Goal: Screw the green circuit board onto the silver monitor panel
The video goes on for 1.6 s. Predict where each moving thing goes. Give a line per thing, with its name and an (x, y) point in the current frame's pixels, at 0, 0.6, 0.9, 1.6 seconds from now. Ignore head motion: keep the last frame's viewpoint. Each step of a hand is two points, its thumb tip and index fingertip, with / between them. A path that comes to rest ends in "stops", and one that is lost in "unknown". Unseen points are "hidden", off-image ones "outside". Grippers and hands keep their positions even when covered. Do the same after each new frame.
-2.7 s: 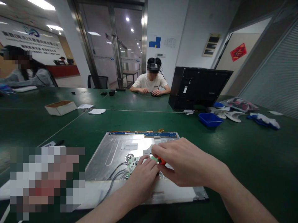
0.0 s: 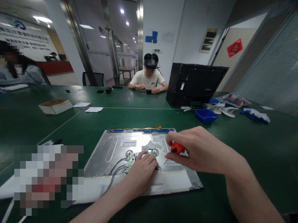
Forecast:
orange-handled screwdriver: (176, 149) (188, 152) (194, 151) (180, 166)
left hand: (156, 169)/(158, 170) (156, 169)/(158, 171) (155, 169)/(158, 170) (147, 163)/(149, 155)
right hand: (169, 154)/(170, 148) (181, 157)/(184, 153) (185, 158)/(187, 151) (179, 164)/(173, 160)

